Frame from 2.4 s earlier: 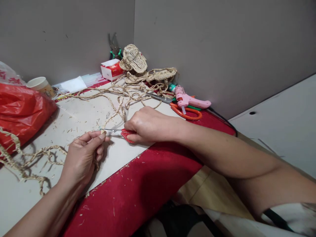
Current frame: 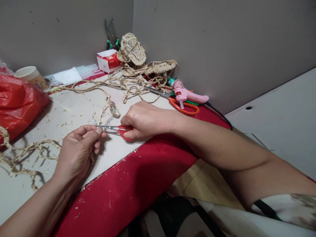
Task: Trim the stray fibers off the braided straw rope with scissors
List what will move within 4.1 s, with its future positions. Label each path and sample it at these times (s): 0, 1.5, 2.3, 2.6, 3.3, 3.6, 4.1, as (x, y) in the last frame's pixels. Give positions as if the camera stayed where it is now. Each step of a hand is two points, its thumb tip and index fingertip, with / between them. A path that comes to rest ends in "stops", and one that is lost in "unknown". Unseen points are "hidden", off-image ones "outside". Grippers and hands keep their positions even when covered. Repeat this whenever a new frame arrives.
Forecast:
small red-handled scissors: (117, 130) (86, 58) (95, 61) (106, 60) (106, 60) (108, 65) (111, 62)
long braided straw rope: (99, 128) (95, 113) (96, 113) (101, 111) (92, 107) (95, 108) (102, 112)
left hand: (105, 131)/(99, 131) (98, 120)/(95, 126) (101, 117)/(96, 121) (102, 114)/(100, 117) (91, 106)/(92, 103) (92, 106)/(96, 105) (100, 113)/(97, 121)
right hand: (124, 133)/(132, 133) (81, 46)/(90, 73) (85, 48)/(91, 79) (97, 41)/(103, 69) (95, 41)/(104, 72) (98, 44)/(104, 73) (102, 45)/(107, 74)

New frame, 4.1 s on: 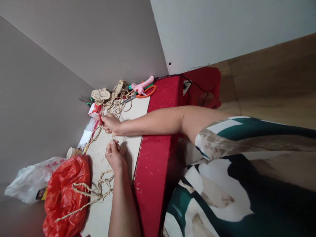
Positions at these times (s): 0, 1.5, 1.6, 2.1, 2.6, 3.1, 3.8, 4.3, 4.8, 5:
small red-handled scissors: (100, 118) (102, 120) (107, 113) (114, 137) (118, 140) (116, 139) (118, 142) (119, 141) (121, 139) (120, 138)
long braided straw rope: (113, 138) (113, 143) (112, 144) (109, 146) (106, 148) (107, 146) (109, 147) (110, 147) stops
right hand: (93, 117)/(102, 124) (96, 121)/(102, 122) (101, 117)/(107, 118) (119, 143)/(122, 139) (122, 145)/(122, 138) (121, 142)/(120, 136) (122, 145)/(123, 138) (123, 143)/(126, 139) (126, 140)/(129, 138) (125, 139)/(129, 136)

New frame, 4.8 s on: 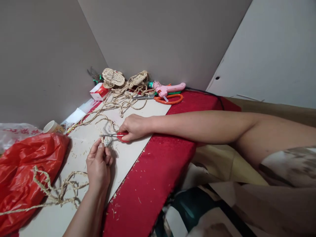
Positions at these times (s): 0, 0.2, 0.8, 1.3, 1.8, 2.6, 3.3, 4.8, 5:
small red-handled scissors: (116, 136) (116, 134) (117, 136) (115, 137) (113, 136) (114, 126) (109, 109) (113, 141) (113, 140)
left hand: (105, 142)/(102, 140) (105, 142)/(103, 139) (109, 143)/(106, 140) (108, 145)/(105, 141) (103, 144)/(103, 142) (108, 145)/(110, 144) (108, 146)/(108, 147) (103, 145)/(98, 143) (103, 145)/(98, 143)
right hand: (122, 139)/(126, 138) (122, 138)/(127, 136) (122, 139)/(126, 136) (121, 140)/(125, 137) (119, 138)/(124, 137) (115, 133)/(126, 132) (98, 117)/(113, 117) (118, 142)/(122, 134) (118, 143)/(122, 135)

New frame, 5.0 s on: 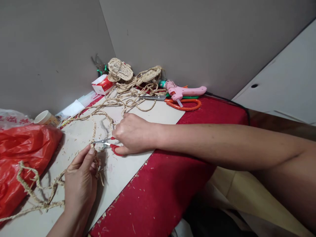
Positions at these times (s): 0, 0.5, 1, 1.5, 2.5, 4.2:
small red-handled scissors: (110, 144) (110, 145) (110, 144) (110, 130) (110, 122) (125, 77)
long braided straw rope: (93, 145) (94, 146) (95, 146) (95, 145) (111, 149) (101, 149)
left hand: (97, 149)/(91, 145) (99, 149)/(93, 145) (99, 150)/(93, 146) (99, 150)/(93, 146) (115, 157)/(112, 152) unknown
right hand: (115, 148)/(121, 139) (115, 149)/(120, 143) (116, 148)/(120, 144) (114, 135)/(122, 135) (97, 125)/(104, 134) (115, 70)/(121, 87)

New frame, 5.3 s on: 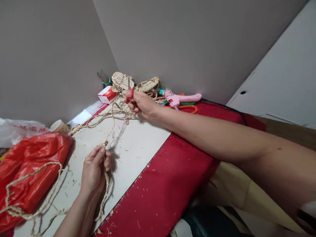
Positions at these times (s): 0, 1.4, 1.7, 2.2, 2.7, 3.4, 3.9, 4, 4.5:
small red-handled scissors: (130, 92) (121, 143) (121, 138) (122, 144) (122, 141) (122, 135) (124, 143) (121, 143) (119, 134)
right hand: (121, 93)/(127, 104) (127, 146)/(131, 141) (127, 142)/(133, 139) (128, 148)/(133, 140) (128, 144)/(135, 140) (126, 140)/(135, 139) (126, 154)/(138, 147) (124, 154)/(136, 146) (123, 140)/(133, 135)

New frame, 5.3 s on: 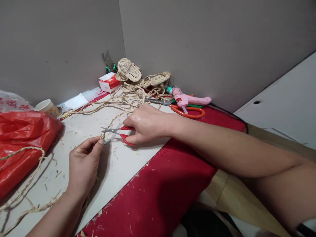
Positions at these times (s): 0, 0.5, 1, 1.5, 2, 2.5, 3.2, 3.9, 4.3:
small red-handled scissors: (119, 132) (122, 137) (124, 136) (125, 137) (125, 136) (123, 133) (119, 135) (118, 134) (121, 127)
right hand: (126, 139)/(134, 133) (128, 143)/(135, 138) (130, 143)/(140, 139) (131, 144)/(141, 140) (133, 140)/(140, 140) (130, 139)/(138, 137) (126, 140)/(132, 135) (126, 136)/(131, 136) (127, 134)/(136, 133)

